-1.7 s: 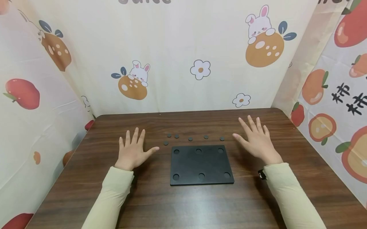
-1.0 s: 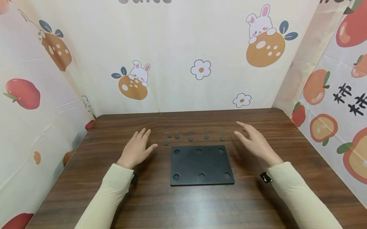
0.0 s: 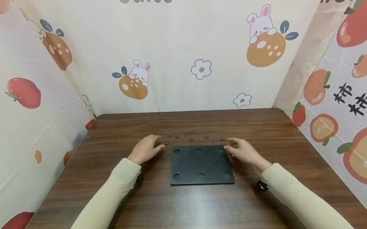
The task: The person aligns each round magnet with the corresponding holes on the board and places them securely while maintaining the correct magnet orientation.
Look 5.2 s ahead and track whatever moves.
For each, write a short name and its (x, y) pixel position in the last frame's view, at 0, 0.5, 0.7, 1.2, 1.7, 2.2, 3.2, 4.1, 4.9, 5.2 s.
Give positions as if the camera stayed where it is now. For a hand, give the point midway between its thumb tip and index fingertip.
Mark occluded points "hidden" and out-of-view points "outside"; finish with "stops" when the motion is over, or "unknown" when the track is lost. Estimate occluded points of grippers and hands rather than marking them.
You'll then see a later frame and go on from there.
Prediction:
small round black magnet: (167, 143) (167, 143) (167, 143) (167, 143) (167, 143) (167, 143) (166, 143) (169, 144) (175, 146) (176, 148)
left hand: (162, 142) (163, 144) (164, 144) (165, 145) (164, 146) (166, 144) (166, 145) (169, 146) (176, 148) (177, 150)
right hand: (226, 143) (225, 149) (225, 151) stops

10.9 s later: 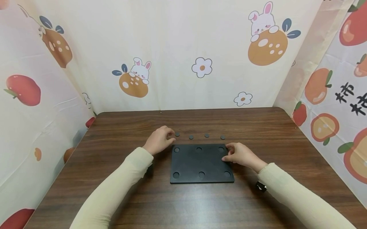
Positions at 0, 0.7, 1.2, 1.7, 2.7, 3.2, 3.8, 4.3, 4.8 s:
small round black magnet: (170, 134) (170, 134) (170, 134) (169, 133) (170, 134) (170, 135) (170, 136) (172, 139) (173, 142)

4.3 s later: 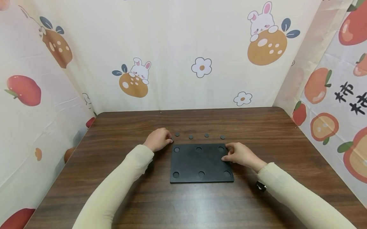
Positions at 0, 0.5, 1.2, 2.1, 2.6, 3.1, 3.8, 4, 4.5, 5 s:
small round black magnet: (171, 139) (173, 142) (174, 147) (174, 157) (174, 161) (174, 167) (174, 173) stops
left hand: (171, 141) (174, 144) (174, 149) (174, 159) (173, 164) (173, 169) (174, 174) (174, 175) stops

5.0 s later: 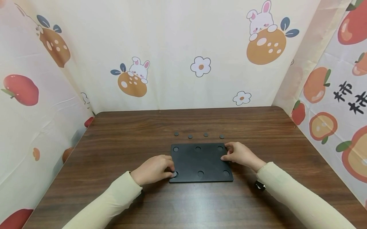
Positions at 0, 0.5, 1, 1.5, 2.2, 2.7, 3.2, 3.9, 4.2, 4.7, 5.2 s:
left hand: (174, 177) (173, 178) (174, 177) (175, 178) (175, 178) (175, 178) (176, 174) (176, 158) (175, 150) (174, 139) (173, 132)

